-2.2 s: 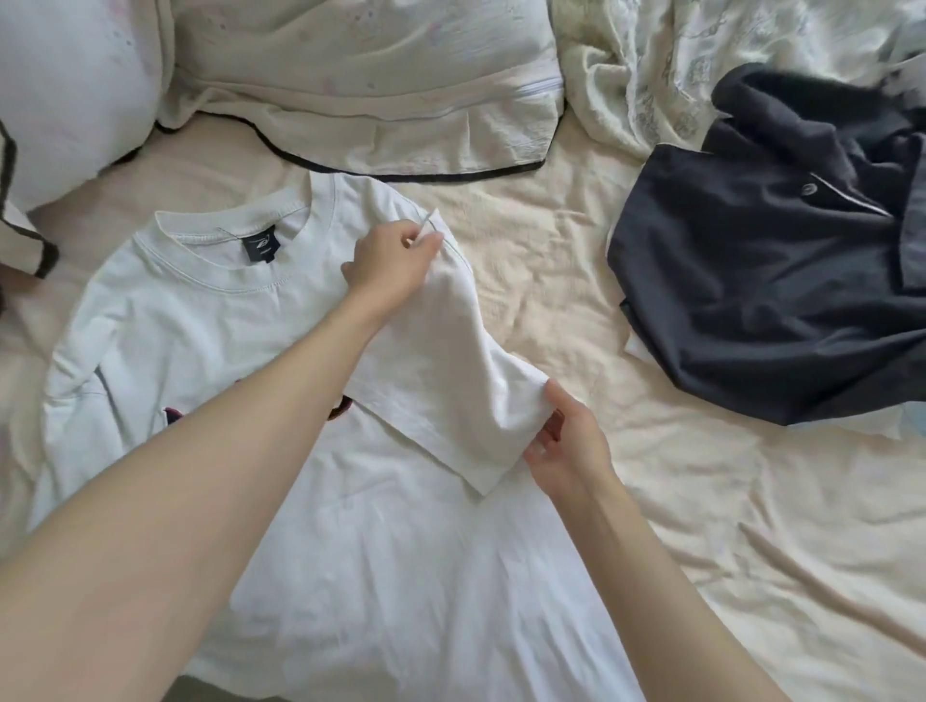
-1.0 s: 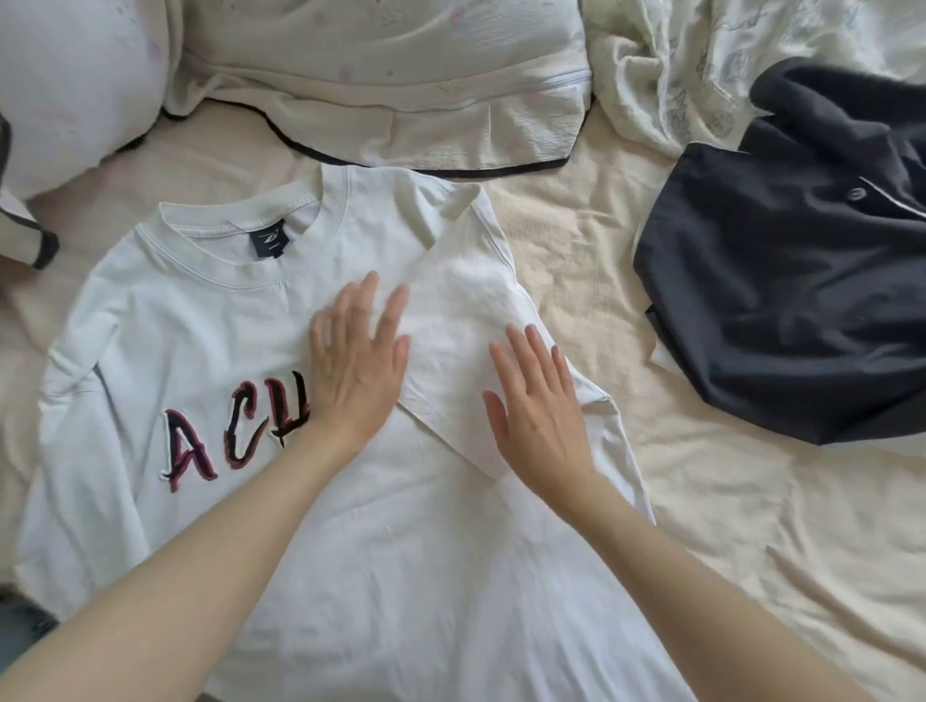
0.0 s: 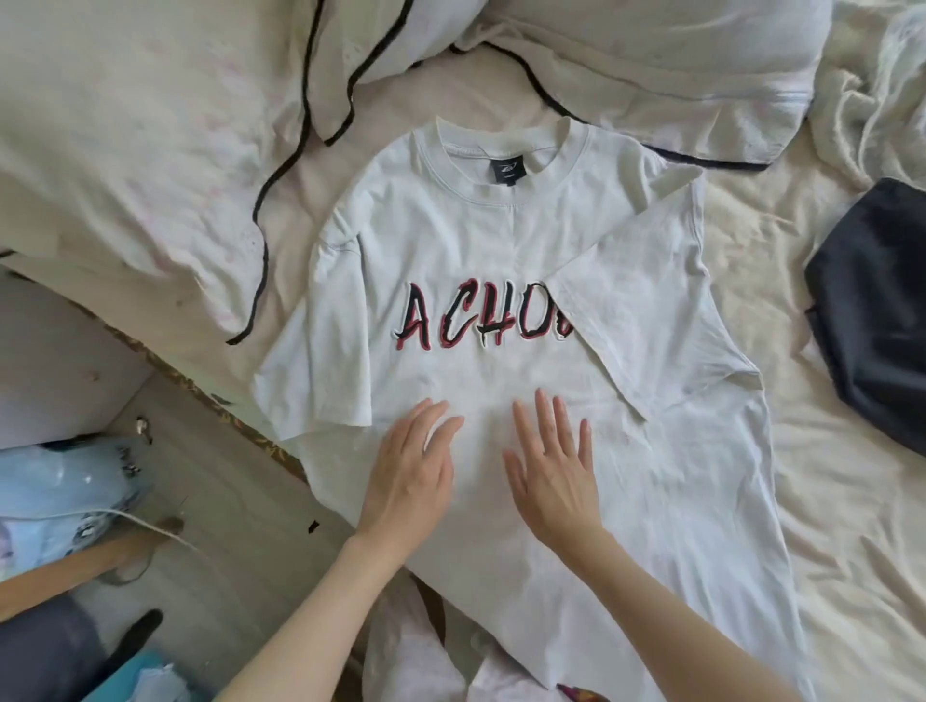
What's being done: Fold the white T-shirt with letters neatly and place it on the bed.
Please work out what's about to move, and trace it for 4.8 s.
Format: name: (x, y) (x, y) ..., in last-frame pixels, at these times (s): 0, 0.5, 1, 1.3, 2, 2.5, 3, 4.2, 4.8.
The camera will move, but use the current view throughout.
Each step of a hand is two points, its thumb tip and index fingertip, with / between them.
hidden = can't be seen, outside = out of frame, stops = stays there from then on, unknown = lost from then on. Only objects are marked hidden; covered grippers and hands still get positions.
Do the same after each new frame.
white T-shirt with letters: (543, 412) (526, 407) (533, 402) (535, 395) (511, 381) (510, 393) (527, 404) (520, 443) (551, 476)
left hand: (440, 443)/(455, 417) (329, 382)/(319, 387) (471, 268)/(471, 244) (318, 355)/(313, 337) (302, 371)/(304, 368) (317, 386)/(313, 401) (327, 496)/(328, 494) (309, 695)/outside (161, 598)/(182, 575)
right hand: (511, 449)/(521, 410) (418, 413)/(419, 358) (513, 335)/(495, 343) (452, 294)/(473, 278) (329, 181)/(336, 193) (349, 296)/(351, 249) (486, 496)/(490, 453) (779, 634)/(777, 637) outside

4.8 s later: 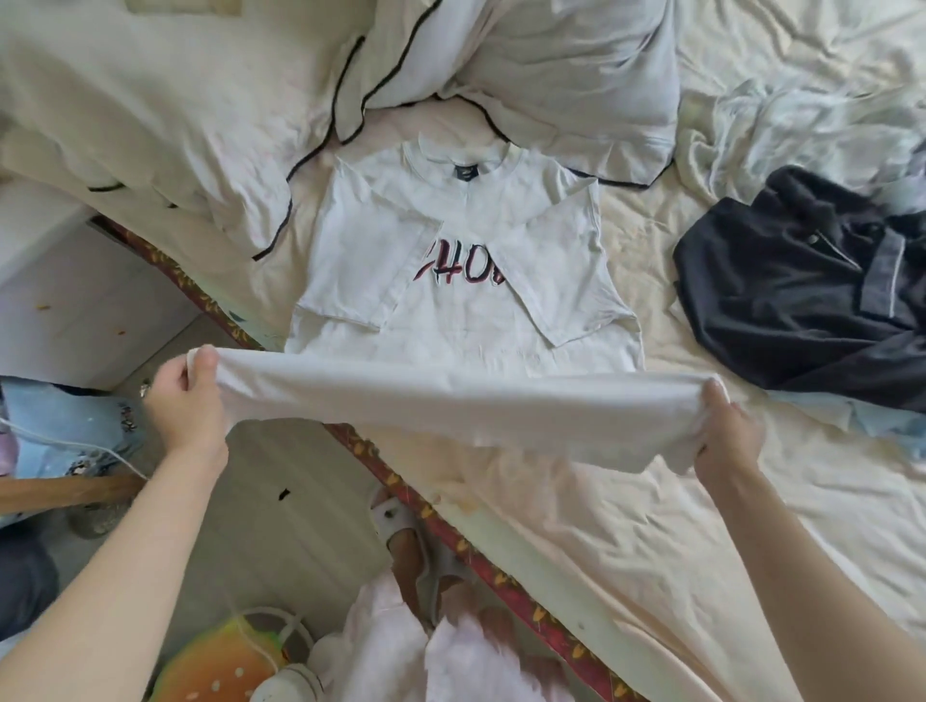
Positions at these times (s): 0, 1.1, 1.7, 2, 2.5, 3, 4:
white T-shirt with letters: (466, 333) (462, 247) (466, 246) (467, 244) (465, 253) (467, 238) (460, 237)
left hand: (201, 347)/(211, 353) (268, 159)/(268, 160) (325, 168)/(341, 137) (350, 140)/(346, 143) (344, 160)/(335, 155) (352, 139)/(338, 110) (309, 310)/(283, 295)
right hand: (709, 379)/(704, 402) (656, 207)/(659, 208) (602, 196)/(614, 166) (593, 155)/(602, 162) (609, 174)/(612, 178) (619, 145)/(631, 147) (530, 344)/(534, 321)

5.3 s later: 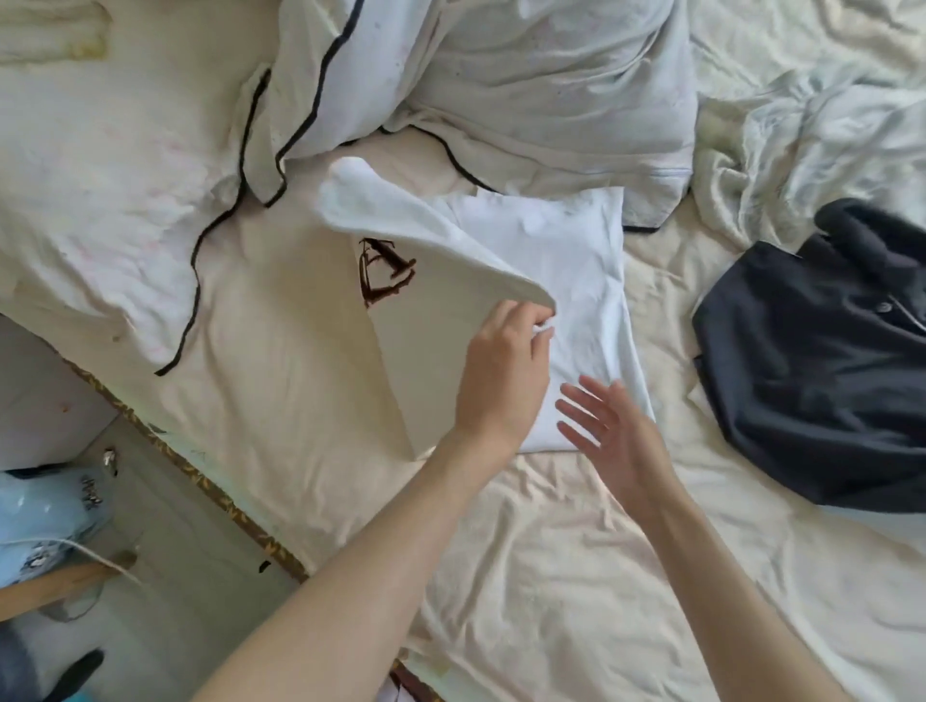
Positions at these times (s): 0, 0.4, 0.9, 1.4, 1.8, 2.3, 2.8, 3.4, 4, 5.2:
white T-shirt with letters: (485, 318) (509, 308) (520, 314) (525, 318) (519, 362) (514, 475) (519, 426) (507, 402) (512, 411) (490, 460)
left hand: (534, 329)/(541, 319) (495, 454)/(505, 421) (445, 457)/(455, 447) (448, 421)/(438, 426) (417, 467)/(398, 483) (380, 545)/(362, 526) (399, 396)/(406, 389) (419, 324)/(403, 315) (514, 409)/(513, 362) (412, 436)/(401, 387)
right hand: (610, 381)/(576, 381) (631, 366)/(635, 379) (648, 389)/(646, 391) (629, 402)/(642, 409) (624, 483)/(624, 490) (644, 616)/(668, 567) (666, 454)/(657, 452) (625, 355)/(636, 360) (553, 410)/(565, 374) (601, 488)/(621, 452)

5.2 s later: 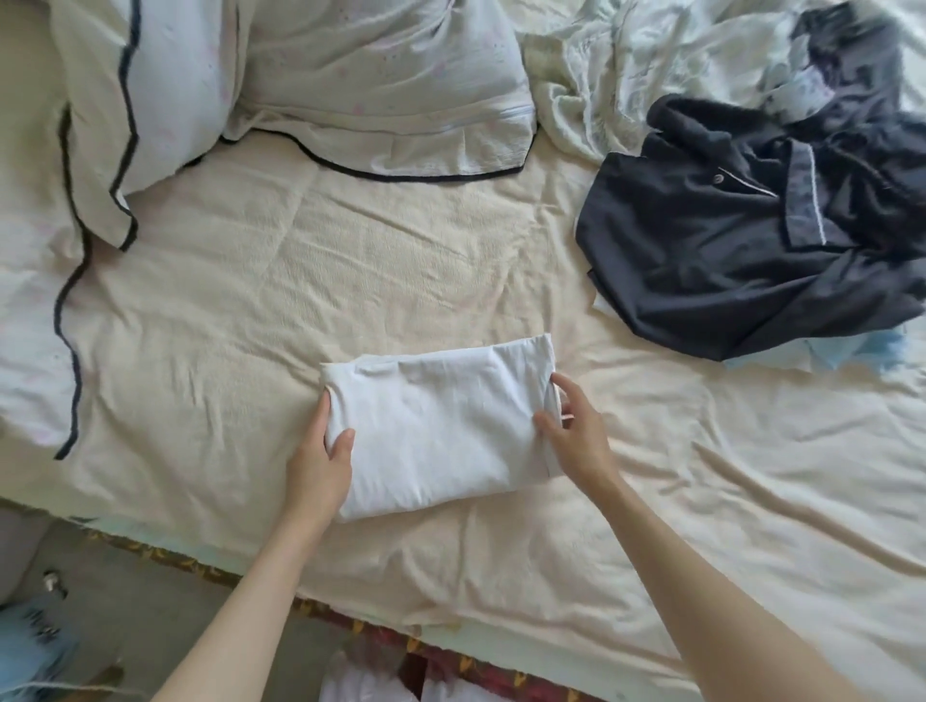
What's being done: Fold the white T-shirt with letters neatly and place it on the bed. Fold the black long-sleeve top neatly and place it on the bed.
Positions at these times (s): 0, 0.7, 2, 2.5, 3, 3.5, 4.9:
white T-shirt with letters: (441, 427) (612, 521) outside outside outside stops
black long-sleeve top: (886, 174) (886, 174) (886, 174) (886, 174) (886, 174) (886, 174) (774, 444)
left hand: (349, 423)/(324, 382) (623, 521)/(615, 454) outside outside (740, 461)/(740, 393) (662, 441)/(660, 367) outside
right hand: (539, 410)/(548, 373) (829, 653)/(857, 607) outside outside (849, 514)/(871, 465) (811, 237)/(830, 203) outside

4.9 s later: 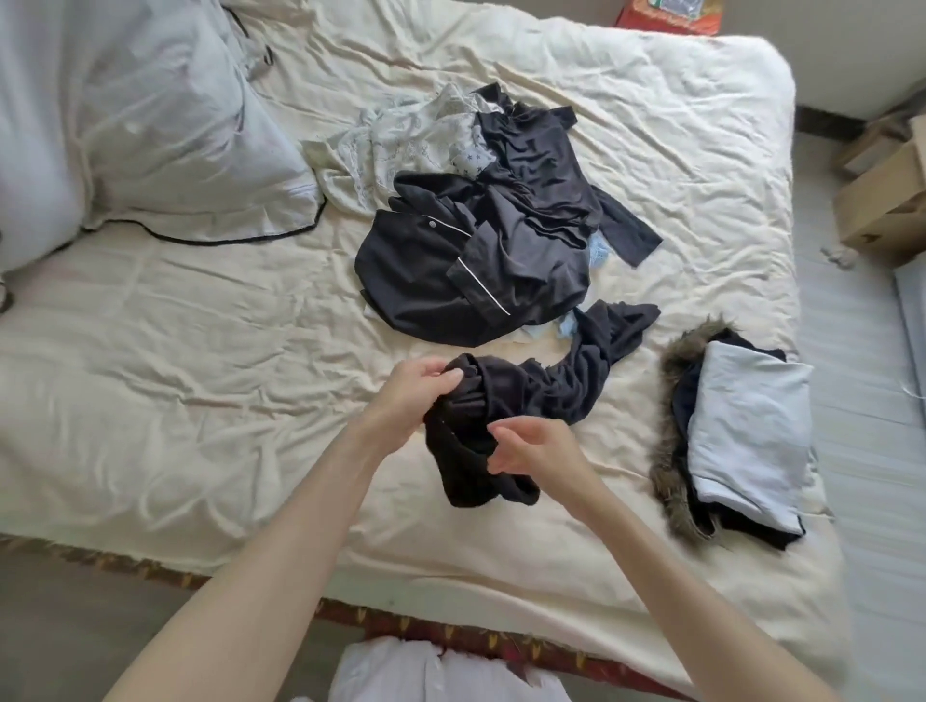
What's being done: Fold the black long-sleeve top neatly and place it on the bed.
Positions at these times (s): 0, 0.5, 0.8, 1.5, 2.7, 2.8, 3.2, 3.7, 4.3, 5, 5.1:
black long-sleeve top: (514, 398) (304, 321) outside outside outside outside outside outside (76, 433) (167, 414) (162, 415)
left hand: (461, 376)/(477, 377) outside unknown
right hand: (495, 427)/(487, 422) (159, 115)/(128, 122) unknown

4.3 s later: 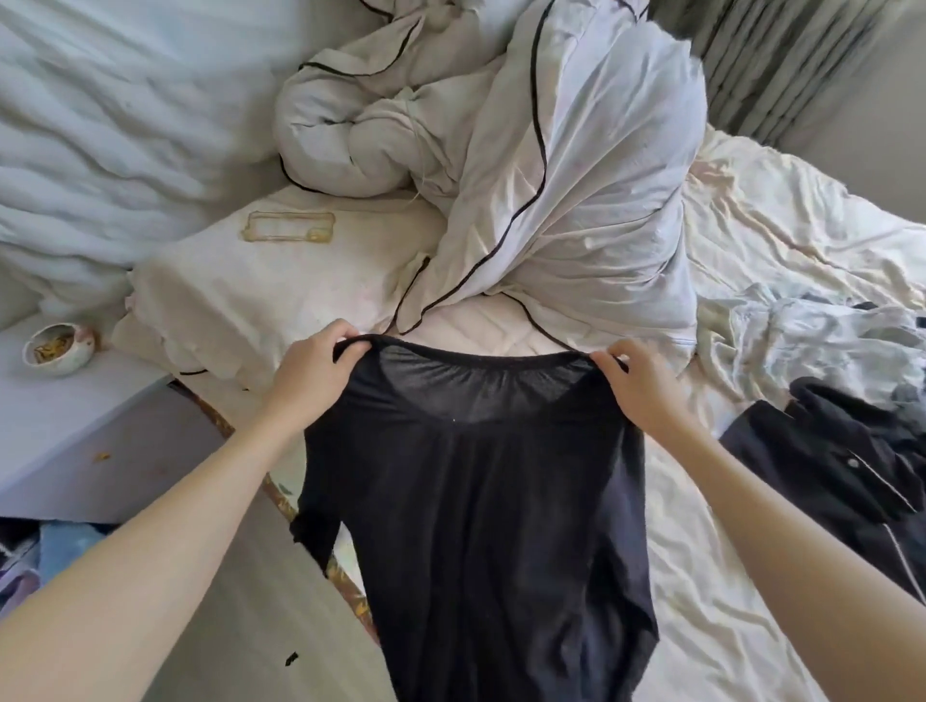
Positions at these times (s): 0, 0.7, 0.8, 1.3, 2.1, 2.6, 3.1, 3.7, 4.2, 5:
black long-sleeve top: (485, 536) (472, 494) (477, 499) (470, 517) (463, 525) (463, 545) (472, 543) (481, 531) (484, 531) (475, 524)
left hand: (365, 337)/(360, 341) (400, 348)/(393, 339) (398, 373)/(397, 360) (399, 589)/(387, 590) (348, 662)/(357, 664) (330, 683)/outside outside (530, 641)/(538, 591) (557, 624)/(564, 589) (369, 448)/(371, 470)
right hand: (596, 345)/(600, 359) (541, 354)/(543, 348) (549, 378)/(550, 369) (556, 595)/(571, 596) (535, 673)/(546, 690) (573, 693)/outside outside (681, 610)/(673, 613) (733, 558)/(736, 566) (463, 515)/(472, 479)

